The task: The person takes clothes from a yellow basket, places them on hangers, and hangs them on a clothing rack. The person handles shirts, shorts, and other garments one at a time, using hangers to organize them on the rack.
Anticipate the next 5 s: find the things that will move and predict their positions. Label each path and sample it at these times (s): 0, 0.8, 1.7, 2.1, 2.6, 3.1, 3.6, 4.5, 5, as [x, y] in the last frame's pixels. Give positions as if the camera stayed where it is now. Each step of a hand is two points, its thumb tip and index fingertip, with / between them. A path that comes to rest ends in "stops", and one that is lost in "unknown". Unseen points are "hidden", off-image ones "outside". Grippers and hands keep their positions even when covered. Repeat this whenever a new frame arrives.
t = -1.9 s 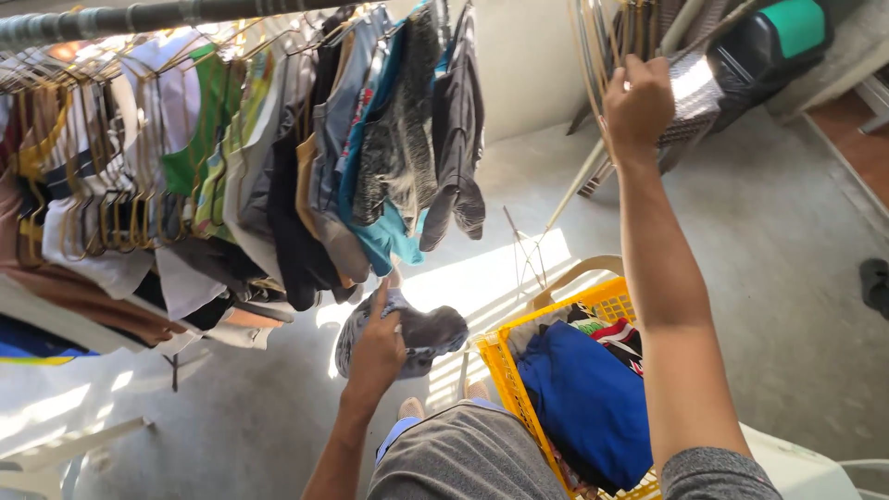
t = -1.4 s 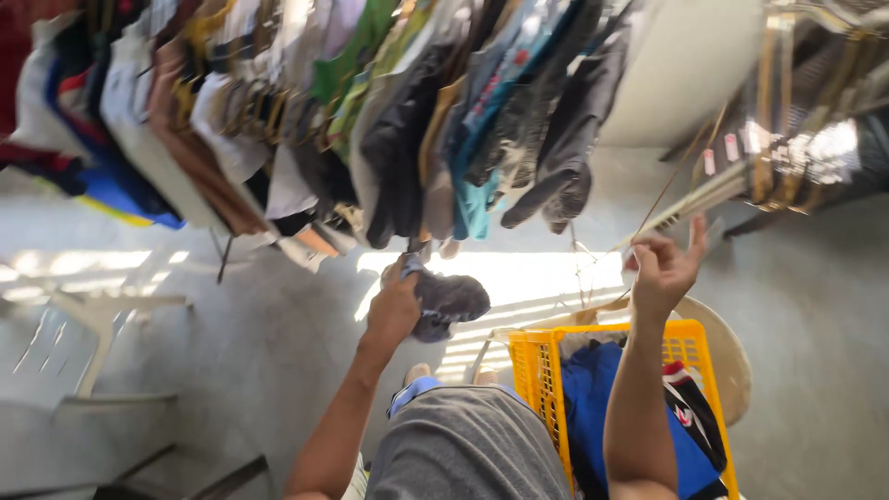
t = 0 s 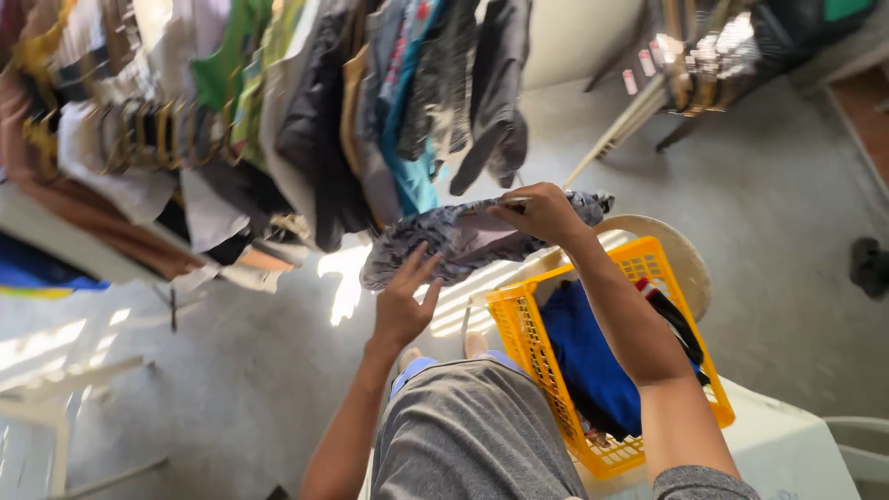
camouflage shorts: [465, 239] [569, 165] [478, 101] [497, 136] stops
gold wire hanger: [507, 206] [575, 116] outside [495, 5] [480, 18] stops
yellow laundry basket: [608, 358] [608, 358] [608, 358] [608, 358] [656, 389] [668, 393] [688, 390] [683, 404] [744, 412]
blue sleeveless jersey: [597, 364] [597, 364] [597, 364] [597, 364] [597, 364] [597, 364] [597, 364] [688, 380] [718, 377]
left hand: [438, 277]/[440, 254] [430, 65]/[387, 25] [463, 248]/[466, 229] [474, 275]/[485, 266] [549, 303]/[545, 296] [556, 311]/[550, 306] [571, 342]/[567, 324] [592, 356]/[595, 309] [663, 298]/[672, 307]
right hand: [492, 210]/[497, 206] [585, 111]/[582, 99] [492, 28]/outside [607, 375]/[612, 367] [637, 464]/[641, 471] [660, 460]/[663, 466] [720, 450]/[721, 454] [734, 419]/[730, 410] [805, 441]/[806, 403]

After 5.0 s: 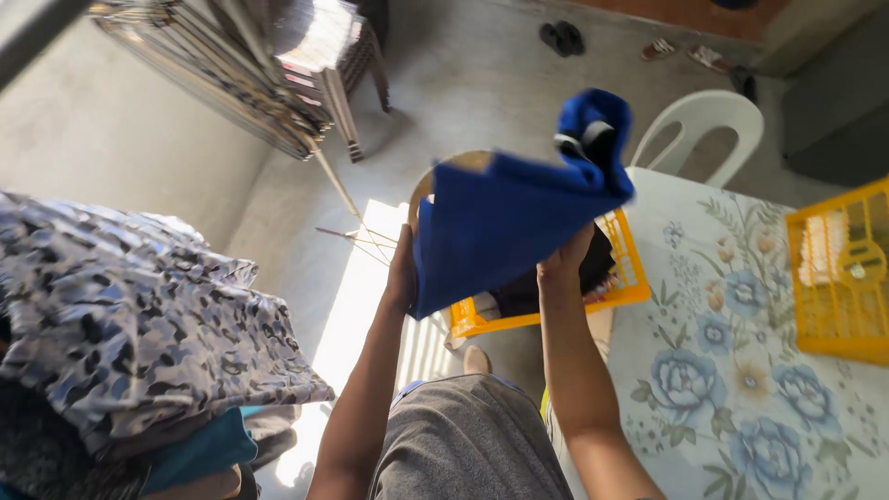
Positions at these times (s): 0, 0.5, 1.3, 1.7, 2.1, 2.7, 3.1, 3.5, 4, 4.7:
blue sleeveless jersey: [507, 215] [437, 298] [343, 292] [383, 243] [390, 251] [347, 284] [359, 317] [347, 313] [328, 296] [381, 309]
black wire hanger: hidden hidden hidden hidden hidden hidden [217, 49] [238, 40] [387, 196] [369, 295]
left hand: [410, 227]/[435, 212] [350, 273]/[363, 267] [316, 255]/[316, 258] [341, 280]/[326, 251] [352, 321]/[322, 288] [273, 239]/[295, 235] [327, 300]/[346, 285] [315, 296]/[318, 293] [308, 284]/[309, 270] [381, 288]/[381, 283]
right hand: [578, 190]/[552, 169] [481, 235]/[455, 232] [433, 284]/[420, 266] [434, 174]/[425, 177] [409, 172]/[406, 176] [360, 245]/[327, 223] [264, 105]/[250, 83] [245, 66]/[235, 49] [413, 220]/[412, 199] [420, 288]/[415, 276]

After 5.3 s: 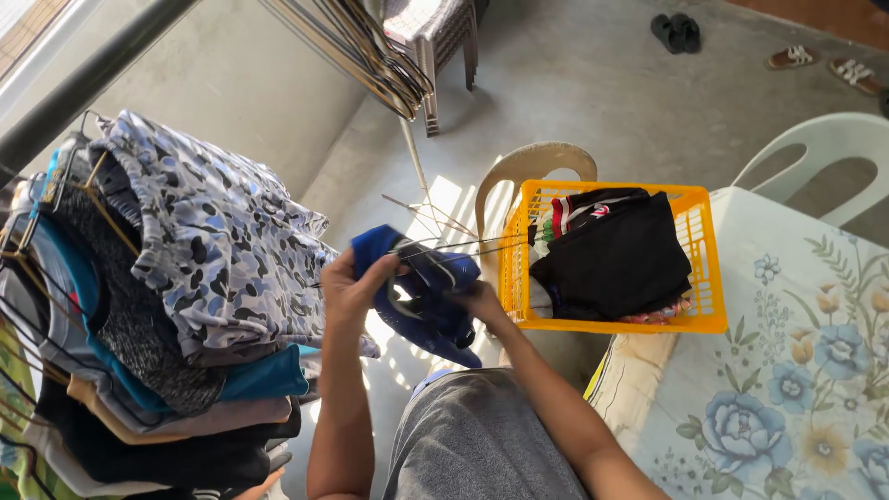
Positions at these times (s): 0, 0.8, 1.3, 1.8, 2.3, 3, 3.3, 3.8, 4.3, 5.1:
blue sleeveless jersey: [421, 294] [423, 278] [420, 282] [282, 200] [246, 203] stops
black wire hanger: [451, 250] [430, 240] [390, 226] [187, 141] hidden hidden hidden [127, 112] stops
black printed T-shirt: [615, 261] [615, 261] [615, 261] [615, 261] [615, 261] [625, 230] [605, 199] [488, 201] [396, 200] [334, 232]
left hand: [391, 258]/[391, 246] [363, 283]/[357, 266] [298, 258]/[280, 253] [391, 310]/[391, 296] [381, 313]/[383, 300] [512, 285]/[518, 276] [540, 254]/[530, 225] [464, 234]/[464, 213] [364, 233]/[364, 237] [352, 245]/[359, 213]
right hand: [451, 294]/[455, 280] [516, 232]/[509, 194] [512, 232]/[498, 225] [350, 205]/[328, 175] [395, 263]/[389, 234] [594, 271]/[605, 266] [598, 245]/[609, 250] [511, 217]/[516, 193] [481, 177]/[475, 172] [326, 37]/[320, 13]

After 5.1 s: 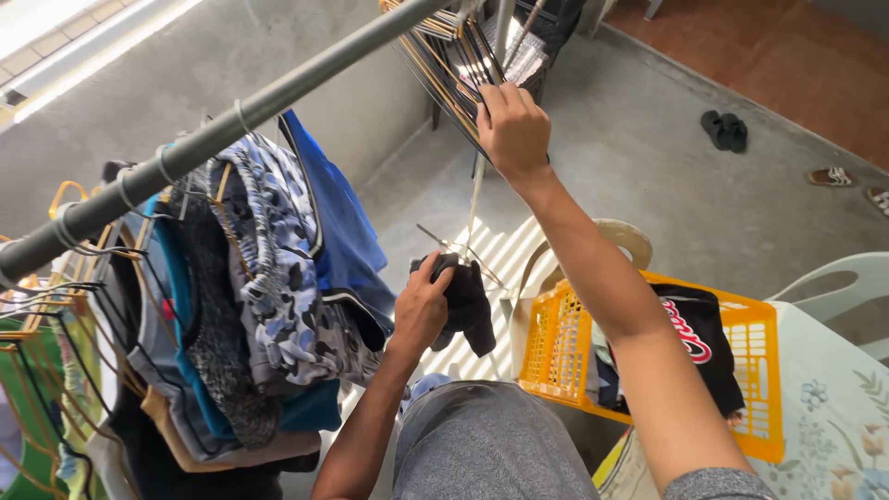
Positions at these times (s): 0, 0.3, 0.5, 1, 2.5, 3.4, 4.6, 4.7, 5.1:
black printed T-shirt: [461, 299] [434, 305] [441, 300] [471, 294] [466, 261] [474, 308] [390, 244] stops
black wire hanger: [472, 76] [470, 94] [507, 190] [567, 365] [523, 281] [511, 263] hidden hidden hidden
black and red Chicago shorts: [683, 340] [683, 340] [683, 340] [683, 340] [683, 340] [683, 340] [683, 340] [683, 340] [707, 346]
left hand: [435, 296]/[450, 268] [416, 296]/[432, 272] [419, 296]/[436, 267] [449, 302]/[464, 268] [501, 375]/[470, 329] [369, 241]/[375, 243] [473, 355]/[458, 329] [467, 360]/[450, 332] [558, 363]/[558, 342]
right hand: [477, 111]/[482, 92] [478, 116]/[482, 107] [530, 210]/[539, 198] [561, 361]/[559, 350] [518, 264]/[513, 254] [526, 268]/[519, 262] [521, 314]/[520, 294] [609, 338]/[605, 329] [682, 386]/[696, 362]

